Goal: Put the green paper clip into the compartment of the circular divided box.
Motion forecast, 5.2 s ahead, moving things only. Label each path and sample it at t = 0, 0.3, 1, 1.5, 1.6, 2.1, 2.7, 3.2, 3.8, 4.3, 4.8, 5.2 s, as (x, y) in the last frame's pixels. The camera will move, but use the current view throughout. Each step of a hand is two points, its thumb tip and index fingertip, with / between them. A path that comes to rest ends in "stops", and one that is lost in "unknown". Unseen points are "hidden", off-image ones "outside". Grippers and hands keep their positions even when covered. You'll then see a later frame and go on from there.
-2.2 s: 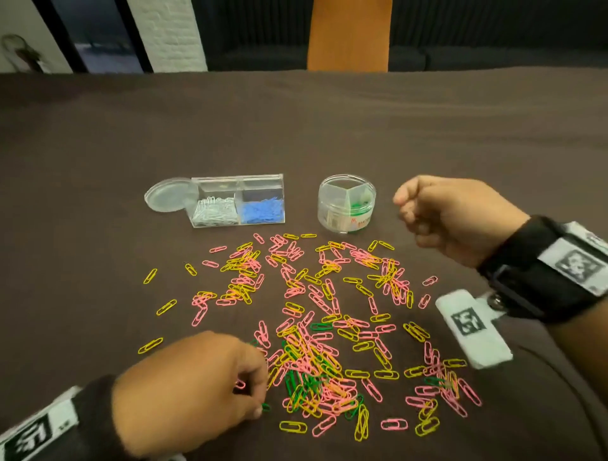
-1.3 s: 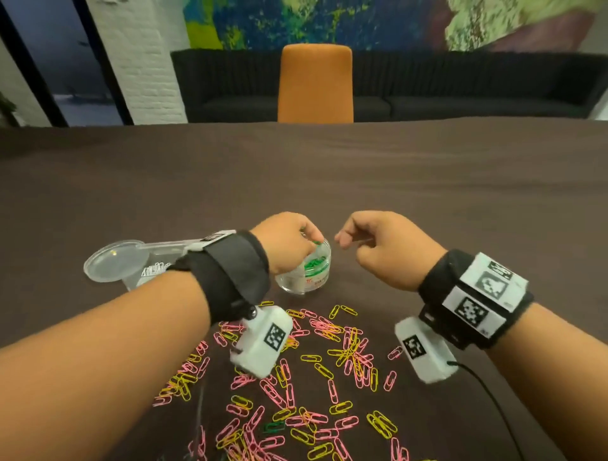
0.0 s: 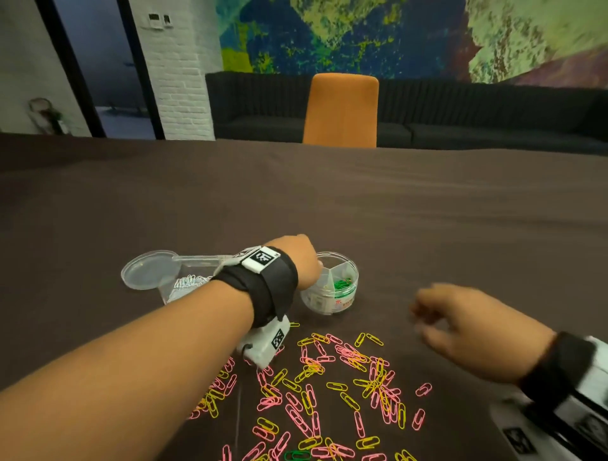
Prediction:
round clear divided box: (331, 283) (332, 285) (334, 287) (336, 287) (335, 287) (338, 287) (338, 288) (331, 294) (332, 285) (340, 280) (341, 286) (340, 292)
pink paper clip: hidden hidden hidden hidden hidden hidden (349, 257) (342, 261) (332, 276) (323, 289) hidden hidden
left hand: (318, 260)/(302, 252) (312, 270)/(305, 258) (304, 277)/(300, 260) (302, 279)/(301, 252) (302, 281)/(300, 251) (305, 282)/(305, 261) (306, 280)/(307, 262) (336, 250)/(336, 260) (316, 262)/(319, 267) (325, 278)/(326, 282) (304, 277)/(314, 277) outside/(209, 452)
right hand: (414, 330)/(414, 329) (339, 263)/(345, 267) (351, 271)/(355, 275) (351, 276)/(355, 280) (353, 276)/(356, 279) (352, 281)/(358, 281) (349, 269)/(352, 267) (344, 273)/(352, 273) (352, 280)/(350, 274) (358, 279)/(352, 266) (362, 283)/(366, 275) (383, 459)/(388, 453)

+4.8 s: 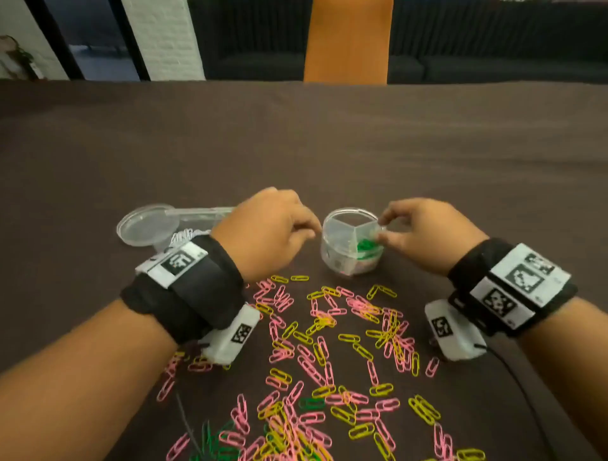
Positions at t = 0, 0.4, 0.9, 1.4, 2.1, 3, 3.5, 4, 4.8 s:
green paper clips: (211, 443) (211, 443) (211, 443) hidden hidden hidden (142, 385) (154, 378) hidden
left hand: (312, 233)/(322, 233) (216, 421)/(220, 411) outside/(212, 418) outside/(197, 443) (92, 418)/(117, 425) (168, 407)/(148, 425) (101, 434)/(107, 404) (138, 400)/(153, 391) outside
right hand: (375, 238)/(379, 229) (398, 416)/(404, 411) (262, 417)/(257, 417) (249, 437)/(239, 430) (216, 453)/outside (266, 406)/(243, 421) (245, 442)/(249, 438) (260, 440)/(270, 439) (252, 456)/(264, 441)

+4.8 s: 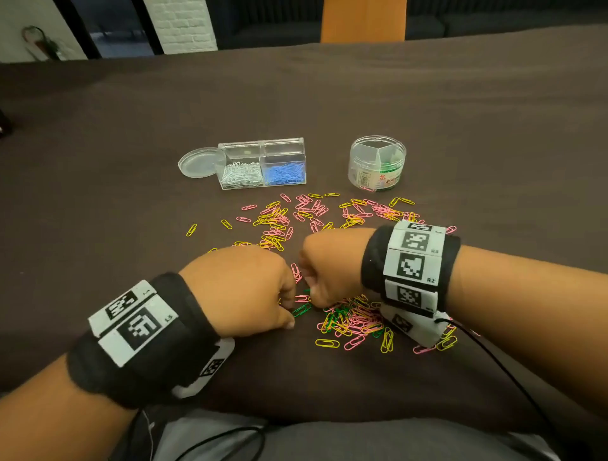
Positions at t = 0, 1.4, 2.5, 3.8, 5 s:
left hand: (305, 314)/(297, 296) (346, 324)/(325, 305) (301, 242)/(281, 269) (395, 121)/(411, 114) (358, 269)/(348, 263)
right hand: (309, 292)/(316, 286) (489, 273)/(488, 262) (350, 282)/(362, 285) (419, 126)/(417, 132) (362, 235)/(363, 233)

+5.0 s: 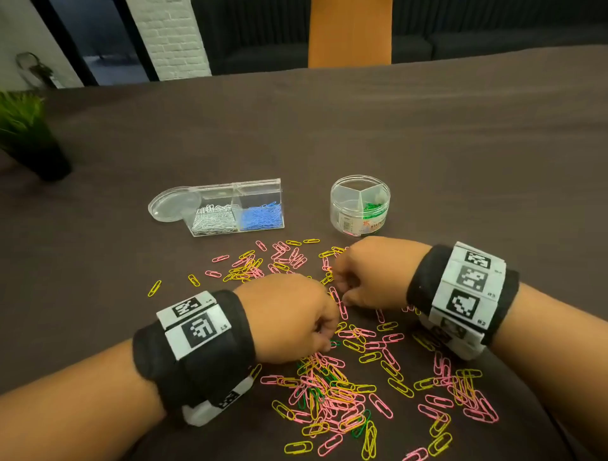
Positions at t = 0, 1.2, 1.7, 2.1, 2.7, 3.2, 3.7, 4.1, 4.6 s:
green paper clips: hidden hidden (185, 276) (210, 293) (245, 317) (274, 337) hidden hidden hidden
green paper clips: hidden (331, 381) (331, 381) (331, 381) hidden hidden hidden (366, 353) (411, 358)
left hand: (335, 340)/(325, 331) (292, 363)/(306, 351) (195, 265)/(227, 256) (282, 368)/(276, 367) (275, 352)/(250, 343) (277, 340)/(266, 330) (266, 290)/(231, 321) (300, 400)/(299, 387) (298, 397)/(314, 384)
right hand: (341, 295)/(343, 292) (329, 377)/(327, 362) (336, 375)/(319, 365) (335, 365)/(330, 364) (342, 363)/(336, 365) (345, 332)/(324, 332) (303, 396)/(325, 382) (350, 370)/(366, 378) (414, 388)/(403, 369)

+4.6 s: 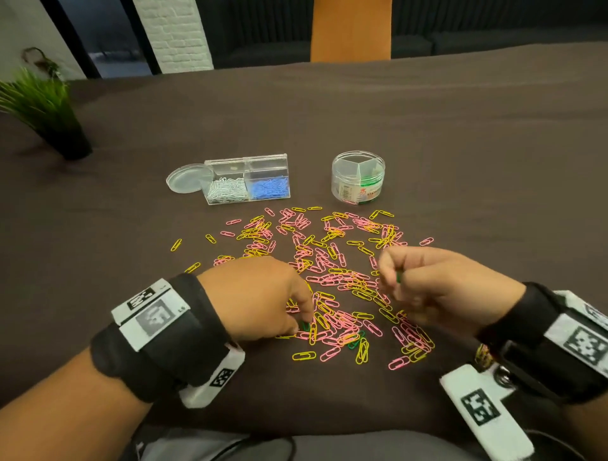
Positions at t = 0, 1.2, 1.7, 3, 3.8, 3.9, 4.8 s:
green paper clips: hidden (283, 332) (273, 295) (317, 281) (332, 184) (362, 161) (370, 176)
left hand: (307, 318)/(320, 310) (283, 317)/(279, 316) (269, 293)/(259, 290) (322, 270)/(321, 268) (327, 181)/(324, 187) (356, 157)/(351, 165) (368, 157)/(390, 146)
right hand: (402, 301)/(393, 285) (359, 341)/(359, 336) (393, 176)/(372, 176) (408, 326)/(406, 321) (477, 243)/(471, 201) (477, 245)/(470, 205) (470, 244)/(466, 201)

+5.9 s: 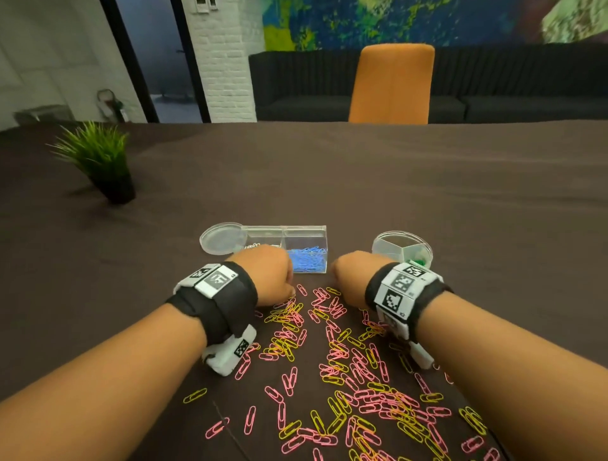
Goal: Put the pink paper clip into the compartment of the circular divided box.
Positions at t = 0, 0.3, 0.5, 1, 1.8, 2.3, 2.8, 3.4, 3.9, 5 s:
yellow paper clips: hidden hidden hidden (199, 320) (195, 323) (206, 319) hidden hidden (305, 267) (399, 265)
yellow paper clips: (333, 291) (333, 291) (332, 288) (329, 280) (322, 265) hidden hidden (440, 206) hidden hidden
left hand: (296, 287)/(287, 288) (295, 291)/(292, 293) (289, 284)/(286, 291) (240, 281)/(239, 293) (213, 287)/(210, 279) (207, 321)/(194, 321) (208, 360)/(200, 347) (225, 310)/(221, 295) (316, 269)/(321, 257) (398, 248)/(413, 258)
right hand: (346, 287)/(342, 285) (345, 277)/(332, 273) (324, 285)/(331, 280) (323, 280)/(317, 284) (323, 269)/(322, 268) (269, 308)/(279, 308) (270, 311)/(278, 310) (432, 205)/(420, 194) (400, 187)/(404, 202) (409, 266)/(402, 255)

